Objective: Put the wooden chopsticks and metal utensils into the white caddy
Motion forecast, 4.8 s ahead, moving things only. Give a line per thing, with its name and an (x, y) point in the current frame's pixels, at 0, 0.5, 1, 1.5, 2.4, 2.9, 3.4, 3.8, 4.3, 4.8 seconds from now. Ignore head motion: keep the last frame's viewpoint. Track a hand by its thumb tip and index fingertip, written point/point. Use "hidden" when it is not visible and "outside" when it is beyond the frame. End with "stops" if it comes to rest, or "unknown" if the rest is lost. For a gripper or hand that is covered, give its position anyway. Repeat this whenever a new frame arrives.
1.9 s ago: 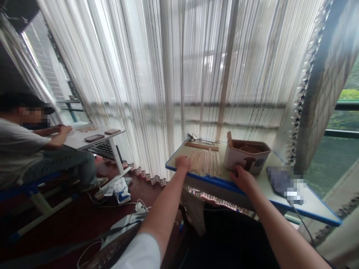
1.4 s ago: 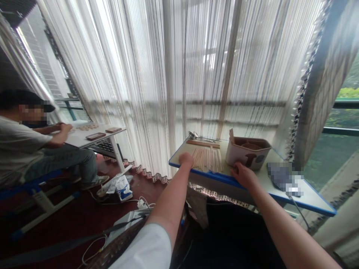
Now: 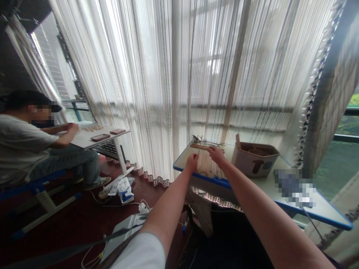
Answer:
wooden chopstick: (199, 152) (212, 142) (276, 131) (242, 143) (241, 142) (239, 141) (239, 140) (239, 141) hidden hidden
left hand: (196, 154)/(198, 155) (205, 154)/(206, 154) (241, 159)/(232, 148) (242, 163)/(235, 152) (242, 163)/(236, 152) (240, 163)/(237, 154) (238, 163)/(237, 154) (237, 163)/(237, 154) (223, 153)/(222, 150) (195, 156)/(192, 157)
right hand: (207, 147)/(205, 149) (212, 139)/(210, 142) (286, 122)/(279, 123) (245, 140)/(244, 143) (242, 139)/(242, 135) (233, 140)/(237, 139) (236, 137)/(236, 139) (234, 140)/(237, 141) (248, 142)/(251, 135) (226, 167)/(224, 164)

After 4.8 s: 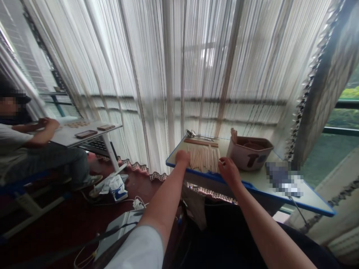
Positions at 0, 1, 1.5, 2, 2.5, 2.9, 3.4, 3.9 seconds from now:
white utensil caddy: (249, 153) (249, 153) (249, 153) (248, 153) (252, 157) (255, 159) (255, 159) (248, 157)
wooden chopstick: hidden (189, 150) (239, 145) (258, 127) (242, 138) (242, 140) (242, 140) (231, 138)
left hand: (188, 152)/(185, 153) (189, 150)/(189, 149) (228, 152)/(228, 152) (238, 150)/(231, 142) unknown
right hand: (219, 163)/(218, 160) (220, 163)/(218, 162) (241, 143)/(236, 143) (263, 121)/(259, 124) (241, 132)/(239, 135) (244, 137)/(242, 136) (244, 140)/(241, 140) (236, 140)/(233, 140)

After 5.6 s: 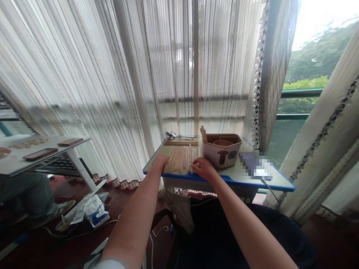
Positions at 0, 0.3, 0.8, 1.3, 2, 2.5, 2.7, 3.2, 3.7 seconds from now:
wooden chopstick: hidden (188, 149) (224, 122) (217, 135) (211, 134) (210, 135) (210, 136) (212, 135) hidden
left hand: (169, 156)/(168, 161) (182, 149)/(182, 151) (211, 150)/(197, 139) (218, 158)/(203, 143) (217, 160)/(208, 146) (217, 159)/(208, 147) (217, 160)/(209, 147) (217, 159)/(208, 147) (213, 157)/(207, 146)
right hand: (192, 166)/(192, 166) (195, 154)/(194, 151) (232, 107)/(231, 115) (216, 125)/(215, 126) (212, 129)/(210, 124) (210, 135)/(207, 133) (211, 134)/(208, 134) (211, 133)/(209, 134) (224, 131)/(220, 128)

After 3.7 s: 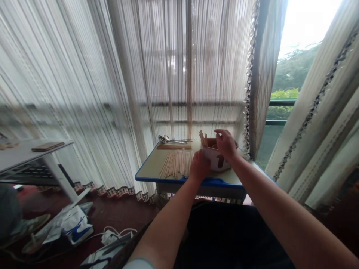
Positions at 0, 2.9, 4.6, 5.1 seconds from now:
left hand: (208, 162)/(201, 151) (214, 160)/(202, 149) (166, 158)/(164, 160) (193, 151)/(193, 150)
right hand: (217, 136)/(214, 134) (206, 134)/(206, 135) (186, 150)/(181, 150) (199, 138)/(197, 140)

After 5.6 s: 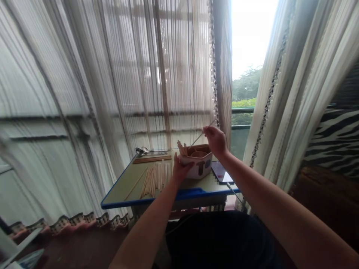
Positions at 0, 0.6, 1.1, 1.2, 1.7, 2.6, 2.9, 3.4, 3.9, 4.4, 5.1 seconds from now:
wooden chopstick: (202, 135) (186, 151) (186, 152) (187, 152) hidden hidden hidden hidden hidden hidden hidden
wooden chopstick: (136, 184) (136, 184) (136, 184) (136, 184) (136, 184) (139, 182) (140, 181) (139, 172) (137, 177) (184, 163) (188, 146)
left hand: (193, 164)/(180, 152) (191, 166)/(185, 158) (192, 167)/(186, 159) (192, 167)/(186, 159) (181, 165)/(177, 157) (142, 175)/(138, 173) (139, 181)/(139, 180) (135, 177)/(137, 174) (144, 172)/(147, 166) (185, 167)/(188, 160) (193, 170)/(176, 156)
right hand: (206, 129)/(204, 129) (188, 151)/(186, 149) (187, 155)/(186, 157) (190, 153)/(187, 152) (192, 164)/(191, 158) (181, 188)/(177, 182) (181, 189)/(178, 182) (181, 190)/(180, 184) (185, 191)/(182, 188) (188, 162)/(186, 161) (187, 144)/(187, 144)

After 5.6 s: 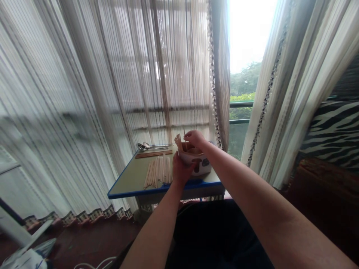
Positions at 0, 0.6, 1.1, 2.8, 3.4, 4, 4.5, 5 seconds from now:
wooden chopstick: hidden hidden hidden hidden (180, 152) (194, 135) (189, 143) (184, 142)
left hand: (194, 162)/(178, 151) (194, 163)/(178, 151) (179, 160)/(170, 152) (145, 169)/(146, 172) (178, 163)/(179, 161) (194, 163)/(177, 150) stops
right hand: (184, 139)/(184, 139) (182, 148)/(181, 147) (192, 142)/(192, 138) (170, 178)/(169, 173) (179, 149)/(180, 153) (196, 127)/(196, 131) (187, 143)/(188, 144) (184, 140)/(184, 140)

